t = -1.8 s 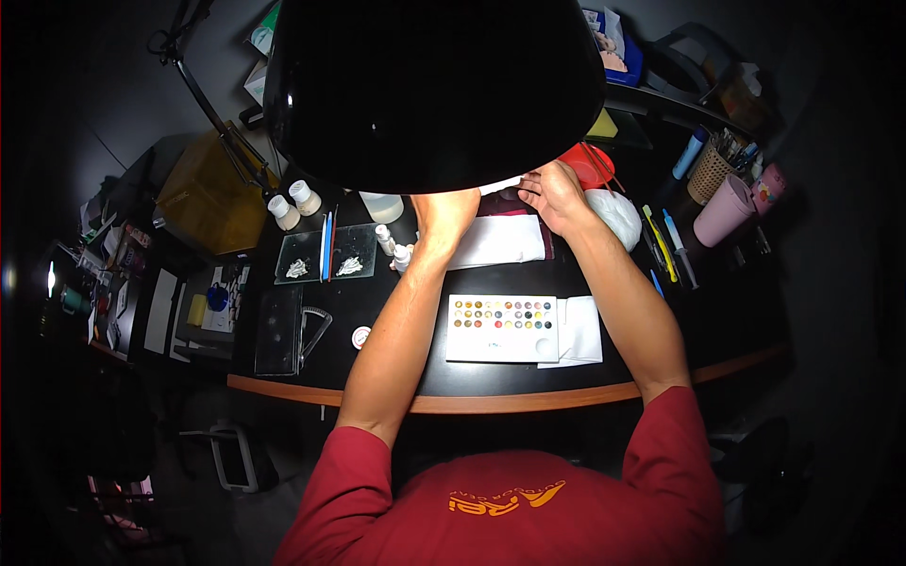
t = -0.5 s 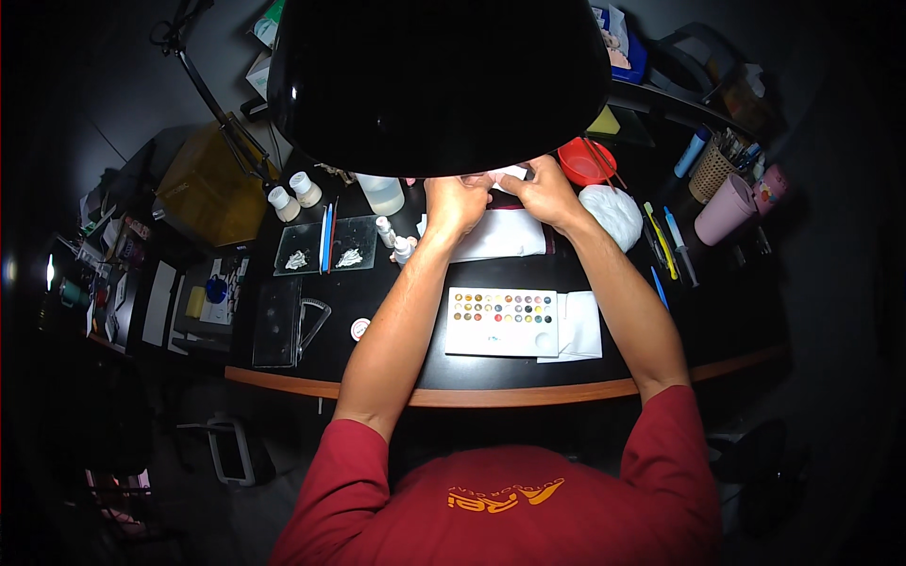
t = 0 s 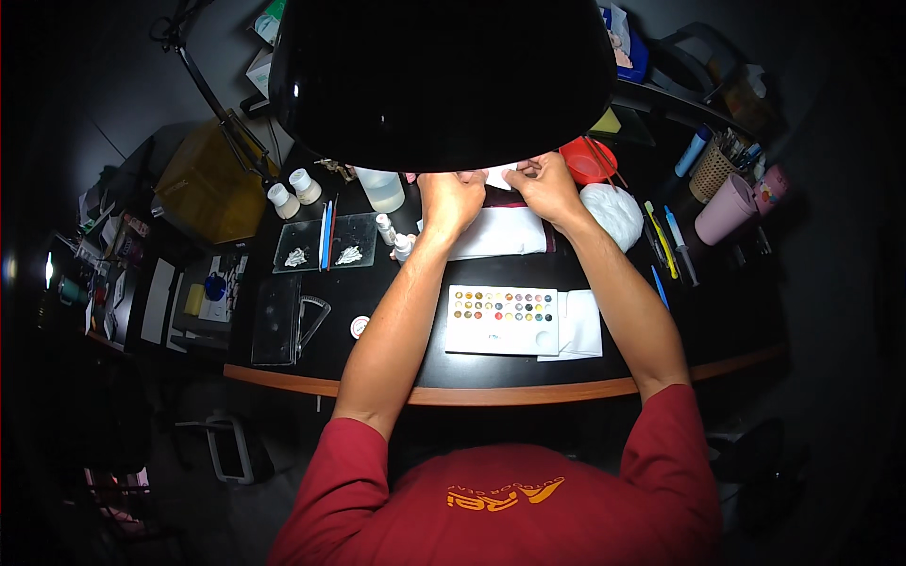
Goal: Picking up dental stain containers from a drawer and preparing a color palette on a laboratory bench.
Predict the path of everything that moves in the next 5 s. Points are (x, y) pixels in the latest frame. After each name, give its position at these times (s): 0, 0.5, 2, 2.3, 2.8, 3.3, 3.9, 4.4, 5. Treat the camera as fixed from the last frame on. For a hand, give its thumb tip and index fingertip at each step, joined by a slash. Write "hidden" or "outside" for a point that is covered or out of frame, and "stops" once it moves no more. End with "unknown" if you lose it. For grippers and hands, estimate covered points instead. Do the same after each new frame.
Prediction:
large folded white tissue: (578, 324) (578, 324) (607, 323) (623, 342) (644, 337) (631, 328) (642, 342) stops
small white paper square: (501, 175) hidden (488, 200) stops
left hand: (482, 167)/(476, 165) (484, 179)/(473, 158) (475, 361)/(512, 278) (581, 359)/(621, 304) (632, 289)/(620, 288) (593, 278)/(588, 256) (576, 333)/(604, 307) (591, 327)/(603, 320) (593, 327)/(608, 318)
right hand: (501, 171)/(497, 159) (515, 153)/(516, 126) (635, 321)/(644, 288) (654, 330)/(656, 293) (693, 334)/(660, 309) (663, 331)/(655, 327) (683, 349)/(698, 323) (665, 358)/(671, 336) (657, 360)/(660, 338)

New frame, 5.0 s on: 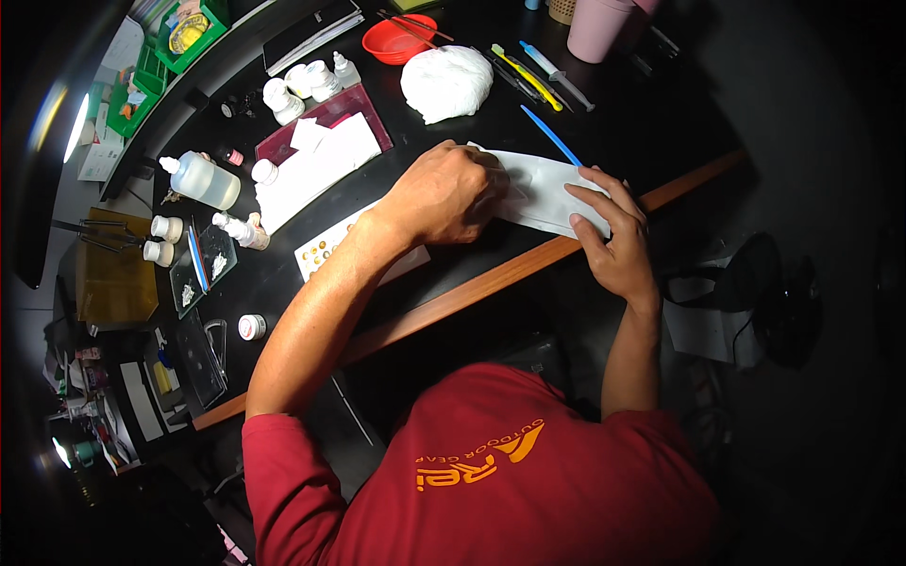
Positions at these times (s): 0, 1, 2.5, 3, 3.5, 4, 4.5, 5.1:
large folded white tissue: (545, 194) (532, 205) (490, 212) (489, 189) (521, 231) (522, 186) (516, 170) (515, 183)
left hand: (481, 204)/(496, 187) (505, 173)/(511, 153) (468, 193)/(472, 179) (482, 174)/(477, 164) (457, 141)/(442, 135) (529, 182)/(506, 176) (503, 147)/(484, 129) (498, 195)/(496, 165)
right hand: (580, 212)/(573, 184) (569, 178)/(568, 166) (495, 190)/(496, 174) (492, 174)/(496, 173) (519, 192)/(505, 188) (573, 125)/(528, 122) (549, 165)/(579, 120) (527, 203)/(538, 173)

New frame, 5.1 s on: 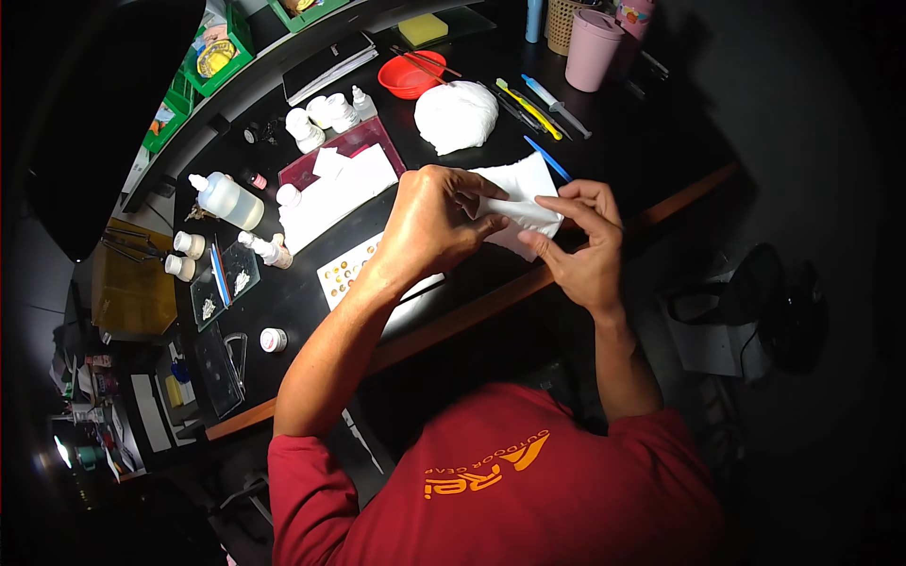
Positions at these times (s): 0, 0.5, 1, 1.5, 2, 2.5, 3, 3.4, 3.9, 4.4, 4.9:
white stain palette with colored wells: (371, 276) (371, 276) (382, 272) (388, 275) (387, 278) (387, 278) (387, 278) (385, 278) (395, 279) (396, 273) (398, 268)
large folded white tissue: (518, 207) (506, 223) (470, 236) (439, 252) (438, 264) stops
small torn piece of white tissue: (435, 189) (435, 189) (435, 189) (435, 189) (423, 182) (319, 277) (348, 344) (346, 270) (335, 272) (326, 274) hidden
left hand: (503, 219)/(501, 192) (419, 254)/(410, 187) (399, 300)/(389, 204) (401, 304)/(385, 197) (368, 350)/(305, 279) (348, 312)/(301, 271) (360, 344)/(362, 335) (351, 319)/(328, 287) (380, 315)/(308, 258) (385, 315)/(302, 257) (386, 319)/(301, 259)
right hand: (530, 226)/(539, 198) (521, 216)/(531, 205) (499, 245)/(489, 203) (471, 236)/(465, 187) (435, 177)/(431, 170) (346, 262)/(326, 264) (374, 343)/(344, 340) (376, 269)/(352, 265) (355, 276)/(346, 270) (364, 270)/(345, 273) (359, 266)/(347, 271)

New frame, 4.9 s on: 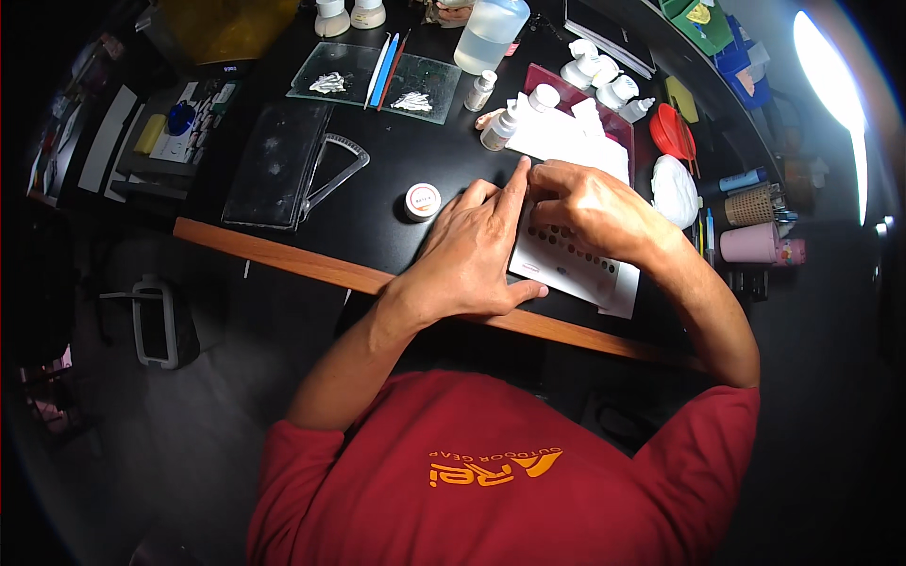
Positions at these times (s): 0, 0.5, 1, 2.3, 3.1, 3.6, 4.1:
small torn piece of white tissue: hidden hidden hidden (533, 200) (535, 210) (533, 215) (563, 211)
left hand: (538, 285)/(516, 159) (537, 287)/(518, 161) (536, 287)/(517, 160) (529, 281)/(520, 160) (526, 276)/(511, 144) stops
right hand: (557, 223)/(542, 214) (557, 217)/(541, 213) (557, 233)/(549, 225) (557, 233)/(555, 222) (550, 224)/(543, 218) (545, 214)/(545, 212) (571, 212)/(569, 205)

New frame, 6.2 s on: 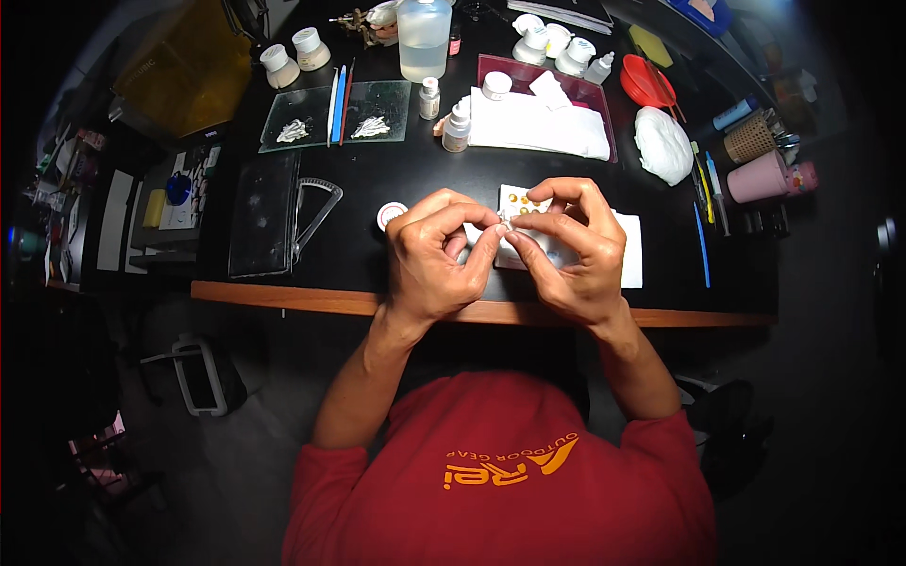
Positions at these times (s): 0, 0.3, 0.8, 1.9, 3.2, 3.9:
small torn piece of white tissue: (505, 224) (511, 222) (514, 219) (510, 213) (516, 296) (521, 202)
left hand: (496, 223)/(492, 219) (500, 231)/(497, 227) (490, 220)/(486, 208) (500, 217)/(499, 208) (512, 306)/(516, 292) (518, 260)/(501, 165)
right hand: (516, 234)/(521, 219) (523, 228)/(526, 217) (525, 221)/(527, 219) (513, 224)/(515, 209) (520, 296)/(517, 290) (548, 215)/(528, 200)

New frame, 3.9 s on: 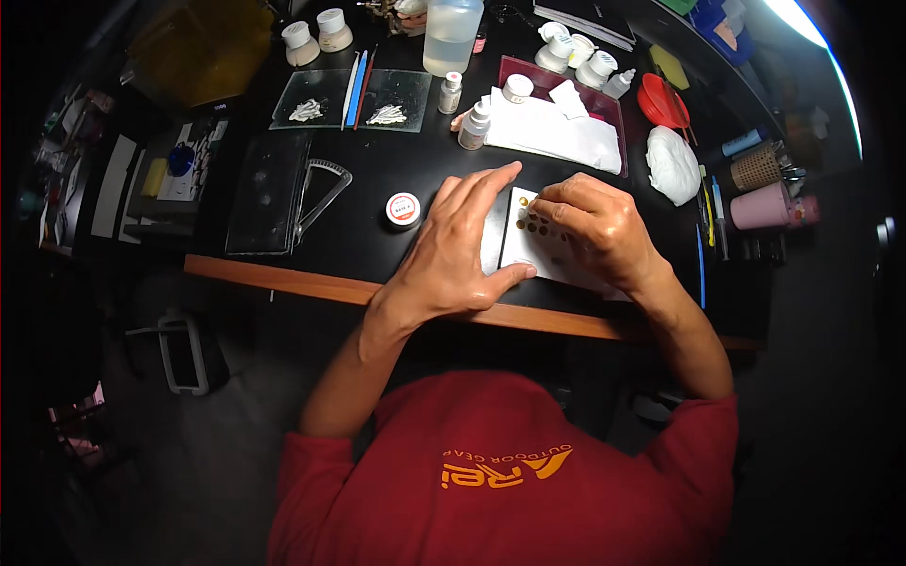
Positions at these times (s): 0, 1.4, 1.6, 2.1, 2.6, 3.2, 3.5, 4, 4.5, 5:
left hand: (522, 262)/(516, 166) (522, 270)/(496, 151) stops
right hand: (556, 220)/(538, 203) (547, 222)/(538, 210) (544, 215)/(532, 202) (537, 209)/(535, 205) (549, 203)/(548, 196) (537, 216)/(535, 209) (540, 201)/(541, 199) (540, 221)/(530, 209) (531, 205)/(533, 201) (534, 199)/(534, 191)

